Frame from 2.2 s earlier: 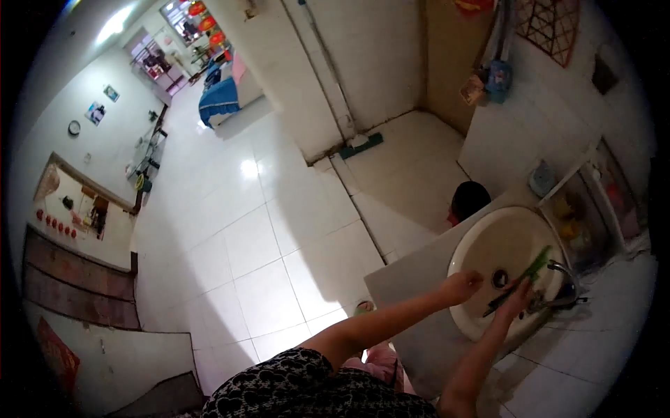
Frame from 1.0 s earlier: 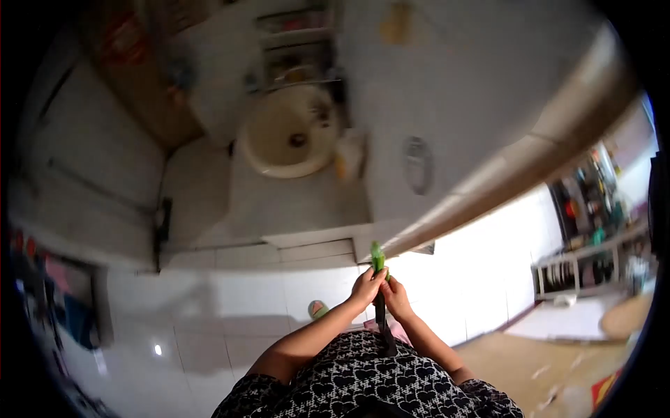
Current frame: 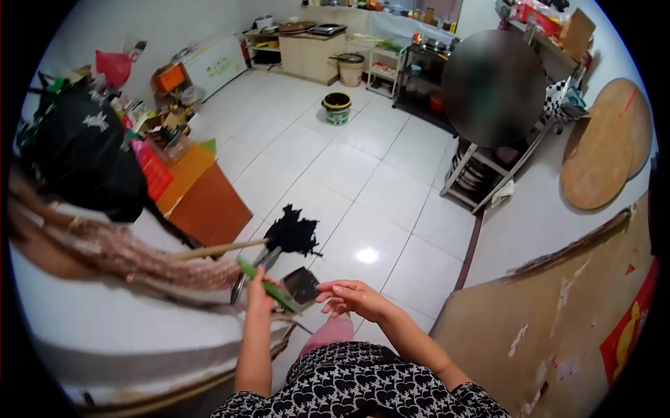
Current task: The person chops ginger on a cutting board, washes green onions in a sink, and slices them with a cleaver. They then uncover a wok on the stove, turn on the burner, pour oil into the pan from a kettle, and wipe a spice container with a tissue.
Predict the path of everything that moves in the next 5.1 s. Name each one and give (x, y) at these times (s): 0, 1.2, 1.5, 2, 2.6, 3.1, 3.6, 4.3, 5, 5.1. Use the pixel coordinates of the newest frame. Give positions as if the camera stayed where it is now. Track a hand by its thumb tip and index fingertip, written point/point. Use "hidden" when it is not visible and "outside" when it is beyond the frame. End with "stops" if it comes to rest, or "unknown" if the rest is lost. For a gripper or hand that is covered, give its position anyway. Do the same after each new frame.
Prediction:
green onion leaves: (268, 285) (285, 80) (282, 59) (291, 42) (280, 33) (284, 28) (289, 20) (291, 24) stops
steel cleaver: hidden hidden hidden (309, 25) (309, 25) (309, 25) (309, 24) (294, 22) stops
left hand: (260, 267)/(262, 275) (284, 79)/(289, 82) (281, 57)/(286, 59) (289, 41)/(291, 43) (277, 35)/(278, 36) (282, 29)/(282, 31) (287, 21)/(286, 22) (287, 26)/(287, 24) stops
right hand: (333, 289)/(319, 287) (288, 76)/(284, 82) (283, 54)/(280, 58) (292, 39)/(290, 42) (280, 32)/(279, 34) (293, 27)/(292, 29) (306, 26)/(309, 24) (291, 22)/(293, 22) stops

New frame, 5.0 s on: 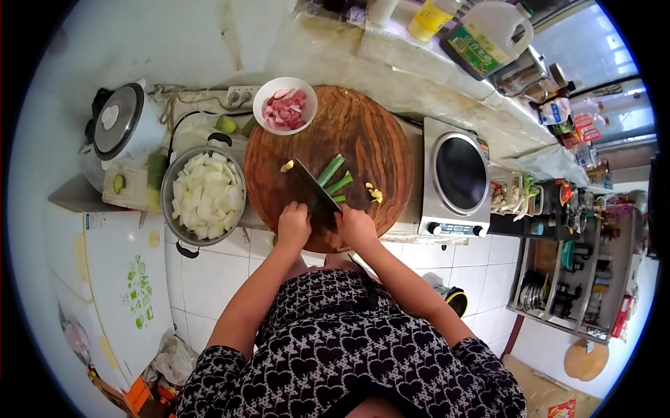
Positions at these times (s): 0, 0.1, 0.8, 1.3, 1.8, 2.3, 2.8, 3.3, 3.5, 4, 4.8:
green onion leaves: (329, 184) (330, 184) (346, 197) (348, 200) (348, 199) (355, 194) (361, 197) (358, 194) (358, 192) (359, 187) (364, 185)
steel cleaver: (315, 188) (320, 187) (385, 207) (350, 205) (336, 190) (383, 200) (383, 204) (366, 195) (359, 196) (352, 175) (361, 178)
left hand: (306, 218)/(305, 212) (303, 217)/(302, 211) (343, 214)/(341, 186) (339, 218)/(333, 205) (331, 218)/(332, 211) (352, 179)/(349, 172) (358, 211)/(363, 186) (349, 194)/(352, 189) (347, 198)/(355, 190) (346, 199)/(351, 192) (351, 199)/(352, 196)
right hand: (336, 214)/(343, 213) (342, 214)/(348, 213) (394, 239)/(397, 240) (374, 237)/(377, 236) (361, 221)/(362, 220) (392, 232)/(396, 230) (392, 235)/(397, 237) (387, 229)/(391, 230) (387, 229)/(389, 228) (375, 207)/(376, 205) (381, 210)/(384, 212)

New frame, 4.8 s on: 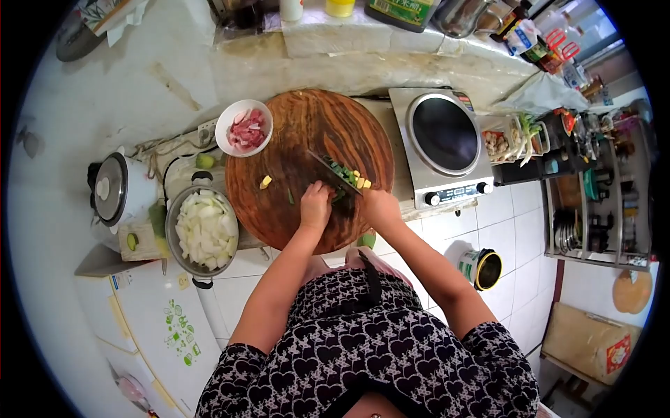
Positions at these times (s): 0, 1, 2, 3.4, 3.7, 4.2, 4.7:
steel cleaver: (334, 172) (323, 184) (334, 175) (328, 183) (324, 190) (329, 190) (331, 189)
small green onion scrap: (290, 195) (290, 195) (290, 195) (290, 195) (290, 195) (290, 195) (276, 205)
left hand: (330, 195)/(330, 192) (324, 199)/(328, 194) (324, 203)/(325, 201) (317, 209)/(323, 203) (314, 206)/(319, 201) (291, 201)/(283, 198) (276, 213)/(270, 212)
right hand: (360, 198)/(366, 199) (358, 214)/(358, 214) (356, 201)/(363, 205) (350, 211)/(360, 211) (343, 218)/(351, 221) (349, 219)/(361, 219) (361, 213)/(371, 213)

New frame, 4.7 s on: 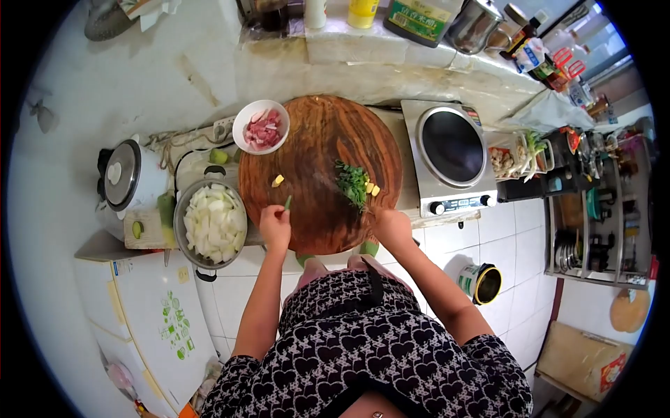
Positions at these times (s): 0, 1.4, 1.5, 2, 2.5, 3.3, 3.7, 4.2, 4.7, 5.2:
steel cleaver: (341, 191) (314, 211) stops
small green onion scrap: (287, 204) (391, 236) (426, 250) (527, 304) hidden hidden hidden hidden hidden hidden
bundle of whole green onions: (531, 153) (531, 153) (531, 153) (531, 153) (531, 153) (545, 151) (539, 158) (557, 154) (547, 150) (542, 156)
left hand: (286, 211)/(281, 210) (384, 245)/(384, 241) (401, 252)/(402, 247) (473, 265)/(472, 264) (494, 247)/(493, 246) (540, 171)/(541, 151) (538, 178)/(532, 171) (543, 181)/(543, 168) (538, 179)/(541, 164) (527, 192)/(526, 185)
right hand: (369, 216)/(378, 216) (396, 244)/(396, 238) (425, 254)/(427, 250) (525, 303)/(530, 303) (527, 290)/(528, 288) (529, 234)/(527, 232) (542, 181)/(538, 180) (554, 159)/(554, 156) (535, 150)/(541, 155) (541, 189)/(539, 190)

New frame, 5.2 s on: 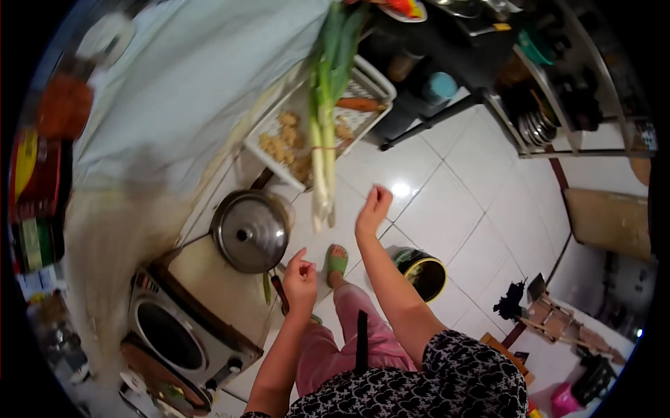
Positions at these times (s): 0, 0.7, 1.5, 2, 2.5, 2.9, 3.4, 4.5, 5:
black wok with long handle: (250, 232) (250, 233) (282, 359) (206, 375) (167, 357) (161, 350) stops
steel wok lid with black knob: (249, 232) (249, 234) (286, 362) (212, 382) (132, 401) (126, 403) (110, 367) stops
slotted spatula with green handle: (267, 286) (268, 283) (328, 414) outside (200, 387) (194, 378) (190, 375) (192, 368) (192, 368)
left hand: (313, 266)/(306, 252) (280, 357)/(278, 351) outside (211, 414)/(193, 409) outside outside (123, 391)/(118, 393) (127, 387)/(117, 389) outside
right hand: (373, 189)/(373, 187) (273, 286)/(276, 286) (337, 411)/(345, 410) outside (238, 407)/(243, 402) (224, 399)/(234, 399) (219, 402)/(219, 392) (209, 400)/(202, 398) (198, 409)/(191, 410)

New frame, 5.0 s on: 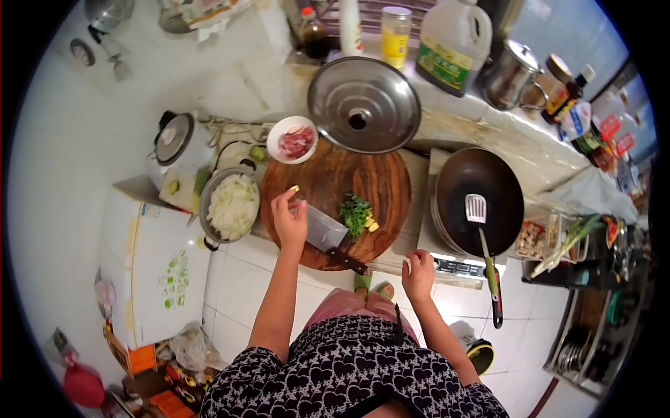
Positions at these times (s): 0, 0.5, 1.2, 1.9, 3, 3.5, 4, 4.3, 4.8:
power plug with black cord: hidden hidden (196, 167) hidden (203, 163) (204, 127) (233, 125) (233, 121) (263, 116)
left hand: (304, 202)/(296, 191) (217, 230)/(208, 223) (227, 158)/(229, 156) (216, 169)/(217, 168) (207, 167)/(210, 165) (211, 143)/(211, 142) (254, 143)/(256, 139) (258, 138)/(259, 133) (241, 151)/(241, 145)
right hand: (407, 263)/(411, 255) (347, 248)/(347, 243) (246, 201)/(246, 196) (252, 212)/(251, 209) (251, 223)/(252, 221) (250, 220)/(251, 220) (251, 167)/(254, 165) (254, 121)/(262, 112) (278, 113)/(286, 112)

